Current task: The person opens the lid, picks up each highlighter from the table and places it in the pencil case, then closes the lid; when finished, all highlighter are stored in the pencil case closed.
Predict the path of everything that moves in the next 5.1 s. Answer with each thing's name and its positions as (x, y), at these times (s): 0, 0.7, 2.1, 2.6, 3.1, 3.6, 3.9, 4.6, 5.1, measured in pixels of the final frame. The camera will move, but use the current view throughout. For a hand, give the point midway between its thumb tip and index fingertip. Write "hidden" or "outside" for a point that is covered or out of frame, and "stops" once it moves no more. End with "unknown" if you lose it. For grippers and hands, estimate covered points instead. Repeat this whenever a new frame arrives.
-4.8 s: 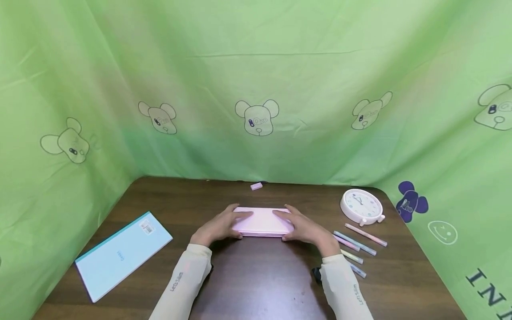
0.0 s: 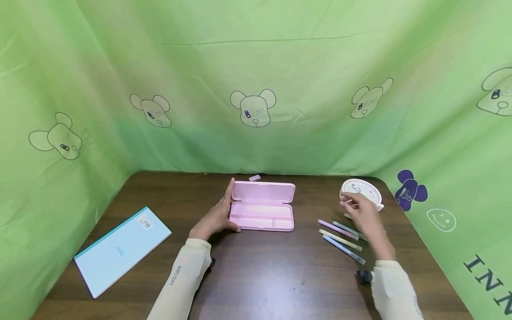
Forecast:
peach-pink highlighter: hidden (363, 223) (344, 213) (296, 210) (264, 207) (254, 208) (251, 210) stops
right hand: (347, 200) (382, 227) (361, 221) (312, 213) (279, 210) (269, 210) (265, 209) (285, 206) (329, 213)

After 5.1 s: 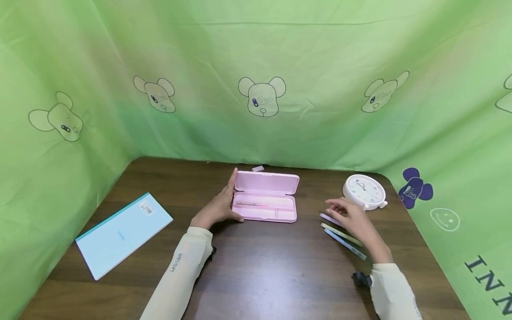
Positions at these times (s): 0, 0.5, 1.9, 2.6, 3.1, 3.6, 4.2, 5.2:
teal highlighter: (356, 228) (356, 228) (356, 226) (319, 209) (284, 199) (258, 196) stops
right hand: (332, 209) (375, 229) (377, 237) (339, 215) (303, 202) (277, 199) (276, 197) (335, 212)

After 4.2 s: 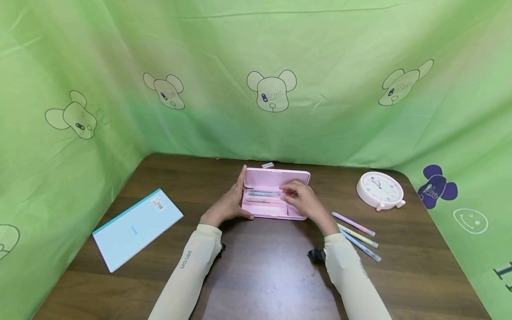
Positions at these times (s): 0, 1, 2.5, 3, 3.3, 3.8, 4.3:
purple highlighter: (354, 224) (354, 224) (354, 225) (352, 220) (335, 212) (294, 200) (269, 191)
right hand: (285, 194) (348, 211) (377, 234) (375, 229) (358, 220) (315, 204) (290, 197)

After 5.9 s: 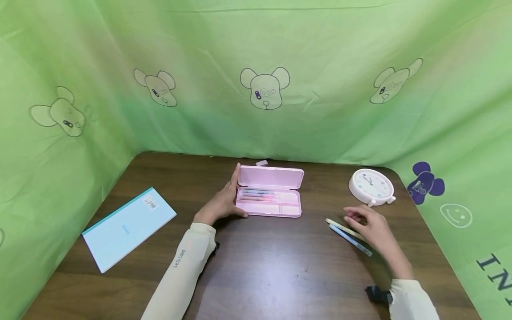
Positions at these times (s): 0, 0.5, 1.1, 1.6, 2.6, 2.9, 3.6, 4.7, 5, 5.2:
yellow highlighter: (346, 228) (346, 228) (348, 230) (351, 220) (284, 195) (265, 192) (259, 196) stops
right hand: (351, 217) (375, 235) (371, 241) (372, 232) (304, 198) (286, 196) (289, 194) (370, 234) (377, 245) (375, 249)

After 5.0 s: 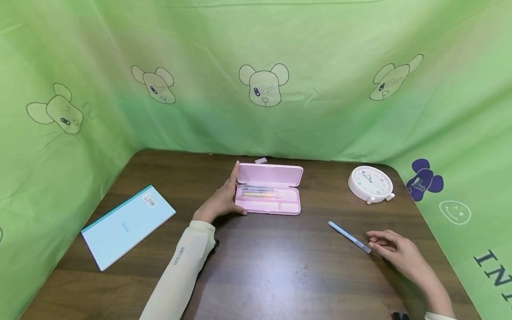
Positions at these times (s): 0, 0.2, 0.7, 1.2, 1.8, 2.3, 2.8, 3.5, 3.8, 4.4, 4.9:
blue highlighter: (350, 236) (349, 237) (348, 237) (340, 219) (283, 196) (260, 190) (259, 188) (259, 188) hidden hidden hidden
left hand: (246, 187) (246, 188) (245, 188) (246, 188) (246, 187) (246, 188) (246, 187) (247, 193) (249, 197) stops
right hand: (376, 242) (374, 246) (371, 249) (360, 228) (303, 199) (281, 191) (305, 186) (304, 178) (299, 186) (298, 197) (298, 197)

